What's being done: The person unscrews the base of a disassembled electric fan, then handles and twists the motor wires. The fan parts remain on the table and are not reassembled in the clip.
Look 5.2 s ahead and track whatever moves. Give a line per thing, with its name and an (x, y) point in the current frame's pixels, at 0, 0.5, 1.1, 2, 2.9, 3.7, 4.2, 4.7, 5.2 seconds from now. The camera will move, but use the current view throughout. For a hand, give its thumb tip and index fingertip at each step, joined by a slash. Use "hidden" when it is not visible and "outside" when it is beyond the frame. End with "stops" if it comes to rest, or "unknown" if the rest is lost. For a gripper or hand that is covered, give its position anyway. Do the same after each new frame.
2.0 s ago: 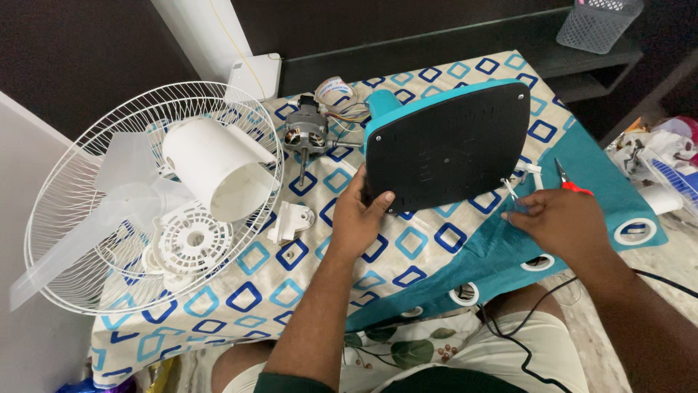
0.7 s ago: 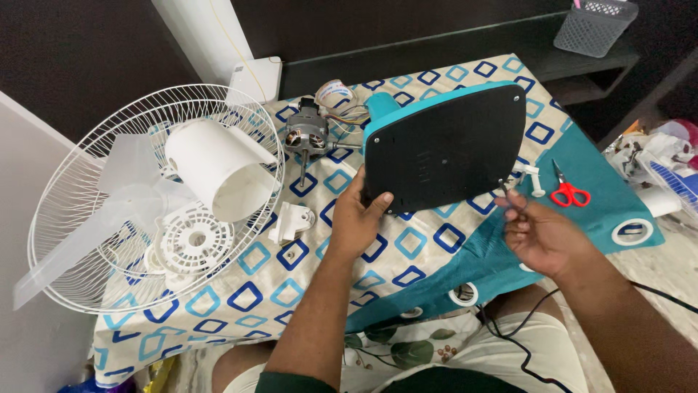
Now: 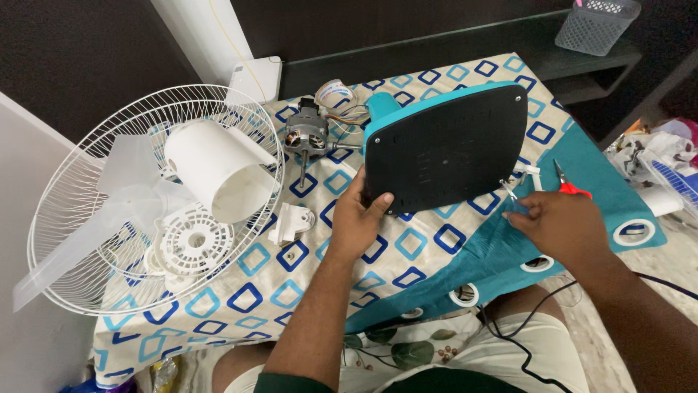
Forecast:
small blue-handled scissors: (514, 198) (509, 199) (489, 219) (369, 260) (292, 282) (250, 299) (247, 283) stops
left hand: (393, 196)/(377, 159) (394, 198)/(376, 160) (399, 194)/(361, 158) (380, 290)/(369, 246) (304, 293)/(284, 266) (257, 293)/(240, 269) (331, 266)/(315, 243) (404, 222)/(372, 176) (438, 240)/(407, 192)
right hand: (509, 221)/(526, 206) (504, 206)/(513, 219) (485, 225)/(486, 231) (371, 275)/(378, 269) (362, 274)/(360, 258) (394, 269)/(394, 251) (500, 186)/(531, 167) (484, 190)/(497, 182) (474, 195)/(505, 152)

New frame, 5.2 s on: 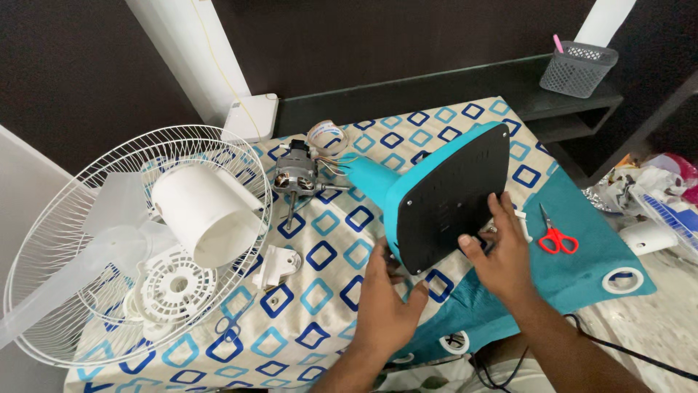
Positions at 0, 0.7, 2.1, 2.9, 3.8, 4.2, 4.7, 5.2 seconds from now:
teal fan base with black bottom: (438, 196) (442, 196) (448, 177) (460, 168) (465, 166) (467, 165) (478, 164) (478, 165)
bundle of thin colored wires: (336, 166) (336, 166) (336, 166) (336, 166) (336, 166) (346, 181) (357, 197) (366, 222)
left hand: (426, 286)/(396, 235) (428, 291)/(418, 239) (342, 255)/(321, 230) (342, 257)/(325, 236) (363, 238)/(341, 196) (364, 212)/(343, 159) (366, 205)/(353, 183) (363, 254)/(352, 225)
right hand: (463, 236)/(493, 194) (436, 280)/(490, 197) (447, 241)/(490, 194) (466, 211)/(507, 170) (477, 208)/(508, 187) (480, 207)/(508, 190) (490, 206)/(524, 196) (490, 210)/(524, 201)

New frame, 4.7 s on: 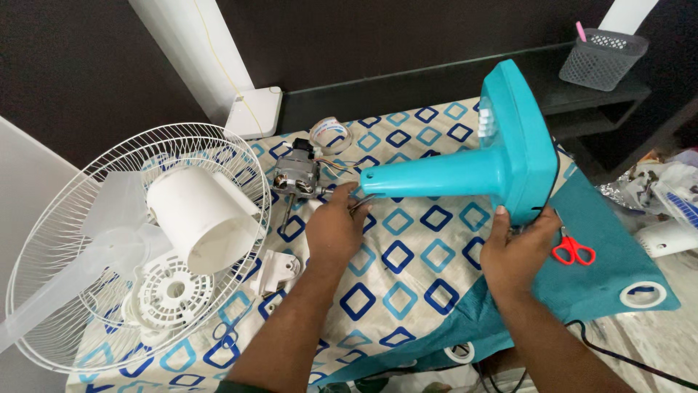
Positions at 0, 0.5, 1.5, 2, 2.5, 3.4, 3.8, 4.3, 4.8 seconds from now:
teal fan base with black bottom: (487, 164) (488, 165) (507, 161) stops
grey metal fan motor: (298, 172) (298, 172) (298, 172) (298, 172) (298, 172) (296, 175) (297, 177) (303, 201) (311, 229)
bundle of thin colored wires: (358, 202) (370, 225) (359, 255) (368, 250) (368, 242) (384, 230) stops
left hand: (369, 208)/(355, 184) (364, 260)/(354, 229) (352, 287)/(347, 281) (353, 286)/(348, 279) (354, 286)/(348, 279) (324, 218)/(284, 198) (311, 204)/(312, 209) (312, 228)/(321, 225) (316, 270)/(325, 260)
right hand: (500, 211)/(536, 201) (500, 215)/(537, 205) (378, 253)/(362, 241) (387, 248)/(377, 237) (409, 223)/(400, 200) (432, 208)/(428, 180) (421, 212)/(428, 180) (428, 209)/(432, 180) (432, 209)/(437, 179)

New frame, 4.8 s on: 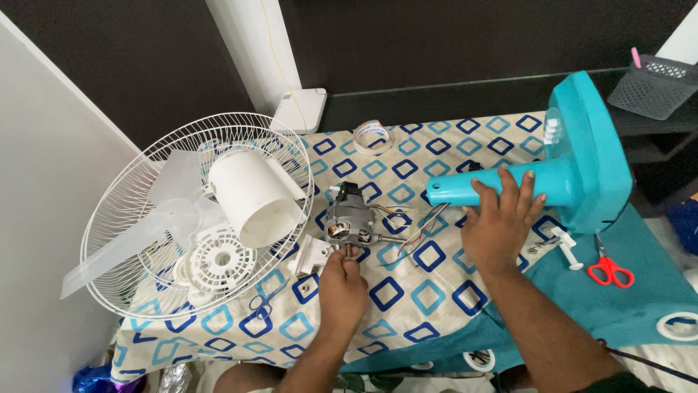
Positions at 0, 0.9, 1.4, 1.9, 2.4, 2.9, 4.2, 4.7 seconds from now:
bundle of thin colored wires: (421, 230) (413, 247) (420, 236) (424, 229) (424, 230) (425, 231) (416, 226) (416, 226)
left hand: (351, 259)/(359, 251) (360, 299)/(341, 276) (392, 248)/(393, 232) (394, 236)/(394, 217) (388, 236)/(389, 235) (388, 245)/(390, 243) (401, 234)/(391, 210) (404, 233)/(390, 211)
right hand: (467, 214)/(476, 185) (427, 247)/(415, 232) (436, 227)/(438, 213) (440, 220)/(441, 212) (438, 221)/(441, 216) (444, 222)/(445, 212) (417, 240)/(419, 227) (414, 238)/(419, 227)

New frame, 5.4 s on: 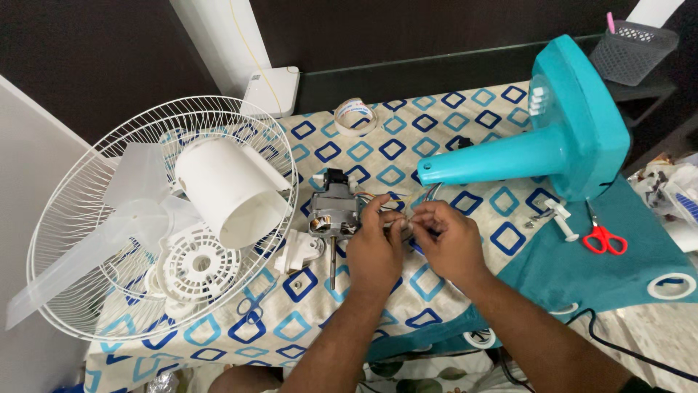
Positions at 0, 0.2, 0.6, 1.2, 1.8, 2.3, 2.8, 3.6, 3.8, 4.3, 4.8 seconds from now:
left hand: (400, 221)/(384, 198) (390, 220)/(376, 197) (375, 218)/(358, 195) (402, 223)/(391, 200) (403, 222)/(389, 202) (403, 225)/(385, 199) (403, 227)/(383, 198) (402, 228)/(384, 200) (404, 228)/(388, 199) stops
right hand: (414, 227)/(419, 211) (428, 213)/(435, 197) (447, 205)/(454, 192) (416, 227)/(422, 214) (414, 225)/(419, 213) (411, 227)/(415, 216) (419, 230)/(409, 224) (412, 228)/(415, 223) (411, 224)/(414, 223) (415, 214)/(420, 225) (422, 209)/(428, 220)

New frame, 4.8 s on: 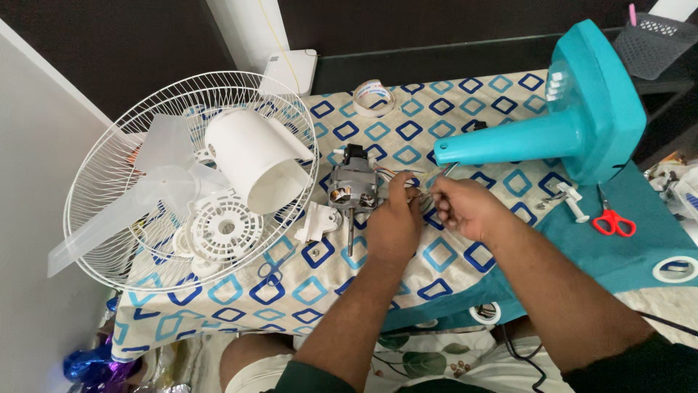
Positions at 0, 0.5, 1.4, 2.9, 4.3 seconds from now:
left hand: (418, 200)/(406, 174) (419, 202)/(405, 175) (413, 197)/(410, 187) (412, 208)/(419, 189) (415, 202)/(417, 192)
right hand: (435, 186)/(441, 196) (432, 201)/(420, 189) (424, 195)/(425, 189) (426, 197)/(427, 198) (428, 194)/(430, 183)

